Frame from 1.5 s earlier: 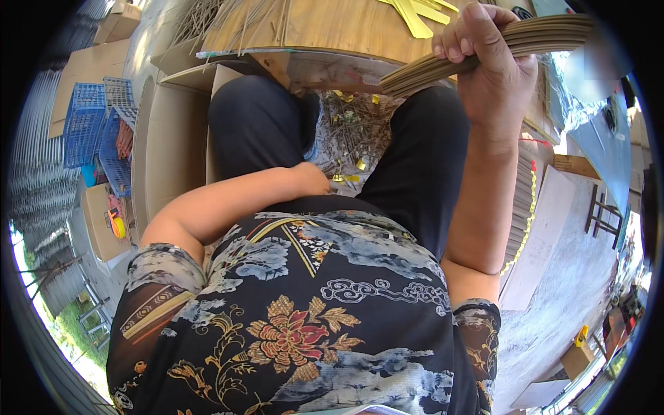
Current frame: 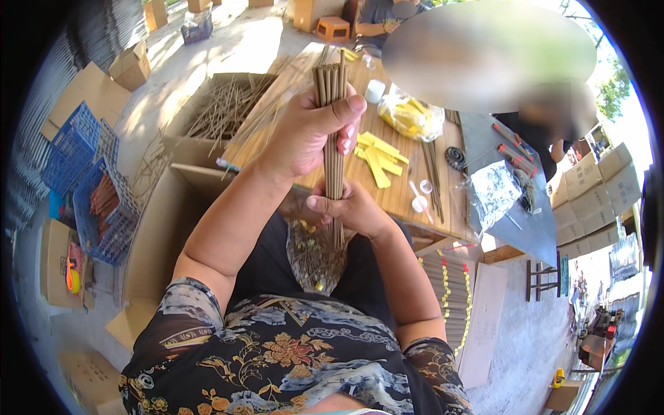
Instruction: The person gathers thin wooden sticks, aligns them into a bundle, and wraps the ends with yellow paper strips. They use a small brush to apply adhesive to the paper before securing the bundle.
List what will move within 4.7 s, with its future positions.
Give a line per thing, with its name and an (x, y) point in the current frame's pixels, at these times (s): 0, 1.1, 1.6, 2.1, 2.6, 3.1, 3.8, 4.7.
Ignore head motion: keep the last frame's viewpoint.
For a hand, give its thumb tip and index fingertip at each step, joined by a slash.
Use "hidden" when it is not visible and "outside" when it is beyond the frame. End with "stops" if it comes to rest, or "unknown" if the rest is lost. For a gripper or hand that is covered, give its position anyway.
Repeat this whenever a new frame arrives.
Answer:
bundle of thin brown sticks: (333, 156) (334, 139) (332, 147) (320, 156) (314, 152) (308, 154) (303, 153) (296, 142)
left hand: (358, 99)/(350, 109) (350, 80)/(343, 88) (346, 84)/(341, 104) (326, 90)/(318, 112) (321, 100)/(318, 123) (312, 95)/(312, 111) (303, 97)/(302, 114) (289, 75)/(281, 92)
right hand: (310, 201)/(316, 200) (325, 169)/(324, 183) (316, 173)/(327, 188) (308, 186)/(317, 199) (303, 191)/(310, 199) (301, 193)/(309, 204) (300, 191)/(309, 199) (305, 198)/(314, 207)

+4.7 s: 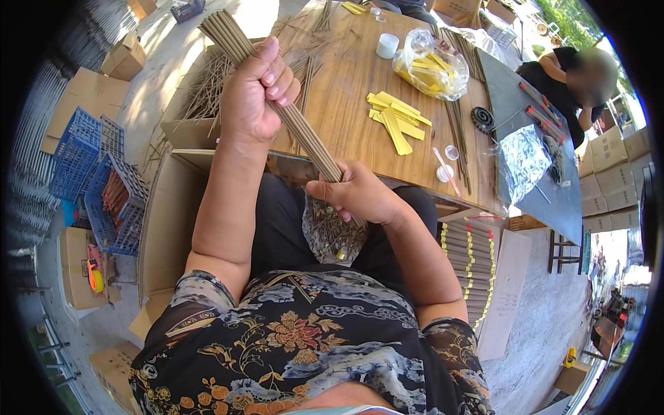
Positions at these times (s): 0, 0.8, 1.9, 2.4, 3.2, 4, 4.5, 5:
bundle of thin brown sticks: (293, 119) (287, 126) (329, 45) (251, 50) (256, 87) (246, 96) (247, 102) (248, 108)
left hand: (269, 41)/(263, 64) (237, 29)/(239, 46) (374, 33)/(370, 32) (253, 17)/(267, 9) (200, 40)/(224, 25) (259, 86)/(263, 103) (257, 94)/(265, 105) (253, 97)/(257, 106)
right hand: (312, 182)/(323, 190) (319, 206)/(324, 209) (324, 120)/(340, 108) (371, 140)/(366, 110) (310, 160)/(318, 163) (290, 149)/(304, 140) (292, 132)/(299, 131) (281, 83)/(284, 87)

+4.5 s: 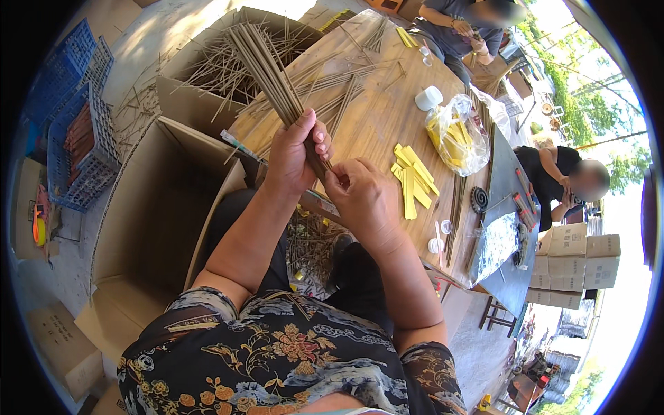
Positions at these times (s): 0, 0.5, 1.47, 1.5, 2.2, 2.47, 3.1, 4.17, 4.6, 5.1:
bundle of thin brown sticks: (293, 114) (290, 122) (283, 125) (285, 126) (269, 133) (277, 139) (282, 141) (287, 140) (285, 144) (278, 139)
short broken stick piece: hidden (347, 175) (347, 175) (347, 175) (347, 175) (347, 175) (347, 175) (347, 175) (357, 188) (326, 140)
left hand: (308, 109)/(312, 128) (302, 112)/(303, 126) (291, 111)/(301, 122) (293, 112)/(303, 123) (263, 96)/(266, 119) (271, 98)/(271, 123) (278, 101)/(281, 122) (294, 107)/(295, 126) (290, 106)/(285, 123) (276, 100)/(274, 119)
right hand: (334, 177)/(341, 178) (345, 115)/(343, 118) (298, 193)/(310, 196) (297, 198)/(307, 207) (323, 165)/(325, 178) (325, 148)/(337, 158) (335, 144)/(338, 150) (316, 180)/(320, 176) (356, 183)/(368, 185) (317, 139)/(326, 146)

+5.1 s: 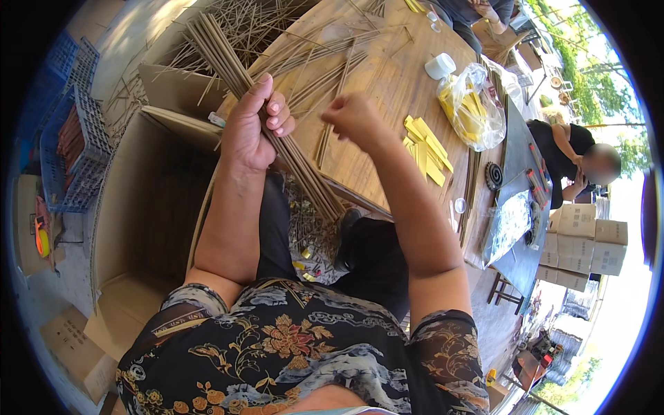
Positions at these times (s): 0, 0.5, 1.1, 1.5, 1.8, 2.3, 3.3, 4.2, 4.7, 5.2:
bundle of thin brown sticks: (270, 119) (265, 118) (317, 83) (417, 117) (440, 113) (459, 166) (403, 348) (287, 247) (294, 263) (361, 325)
left hand: (265, 75)/(263, 97) (267, 77)/(265, 96) (368, 91)/(352, 105) (455, 149)/(446, 144) (483, 152)/(466, 141) (515, 156)/(487, 171) (496, 356)/(450, 354) (331, 189)/(305, 219) (341, 236)/(319, 251) (423, 316)/(397, 323)
right hand: (318, 114)/(328, 121) (321, 145)/(334, 148) (337, 182)/(350, 139) (370, 145)/(379, 127) (385, 147)/(387, 131) (398, 218)/(397, 222) (356, 345)/(365, 340) (274, 270)/(297, 269) (278, 287)/(296, 282) (323, 332)/(335, 329)

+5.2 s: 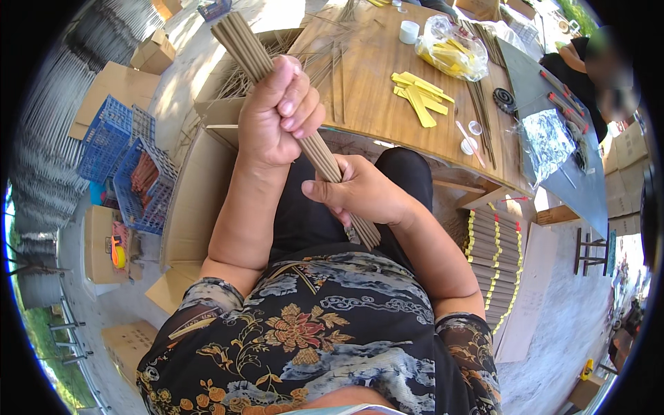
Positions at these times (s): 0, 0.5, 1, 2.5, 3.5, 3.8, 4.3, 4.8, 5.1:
bundle of thin brown sticks: (307, 135) (316, 130) (307, 122) (358, 40) (357, 35) (340, 21) (430, 66) (435, 54) (405, 51)
left hand: (280, 59)/(287, 81) (301, 55)/(306, 72) (298, 67)/(308, 78) (394, 29)/(389, 28) (385, 35)/(384, 36) (375, 30)/(374, 31) (398, 115)/(404, 99) (414, 100)/(412, 90) (411, 87)/(406, 81)
right hand: (307, 185)/(327, 197) (316, 180)/(334, 187) (327, 163)/(343, 162) (355, 90)/(356, 84) (355, 112)/(359, 112) (396, 77)/(402, 76) (438, 26)/(431, 59) (398, 24)/(407, 45) (373, 42)/(382, 54)

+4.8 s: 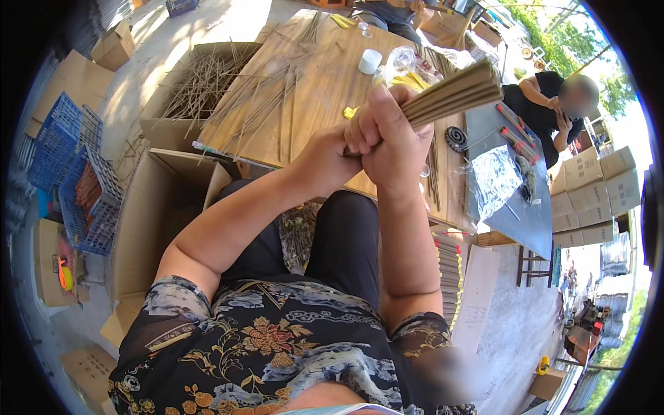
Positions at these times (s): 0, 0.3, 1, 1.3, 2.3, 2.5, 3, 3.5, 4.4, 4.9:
bundle of thin brown sticks: (403, 119) (367, 99) (383, 96) (391, 110) (386, 99) (387, 100) (349, 126) (334, 132) (255, 139) (234, 138)
left hand: (369, 158)/(368, 147) (366, 135)/(362, 127) (370, 140)/(368, 132) (363, 145)/(361, 135) (360, 135)/(359, 122) (364, 147)/(364, 136) (365, 165)/(357, 157) (349, 178)/(342, 172) (277, 155)/(273, 158) (255, 156)/(251, 159)
right hand: (374, 91)/(377, 116) (335, 89)/(343, 105) (359, 69)/(370, 92) (383, 74)/(381, 105) (371, 68)/(376, 93) (367, 68)/(375, 92) (351, 63)/(359, 87) (337, 63)/(346, 80) (258, 143)/(268, 114) (239, 144)/(245, 105)

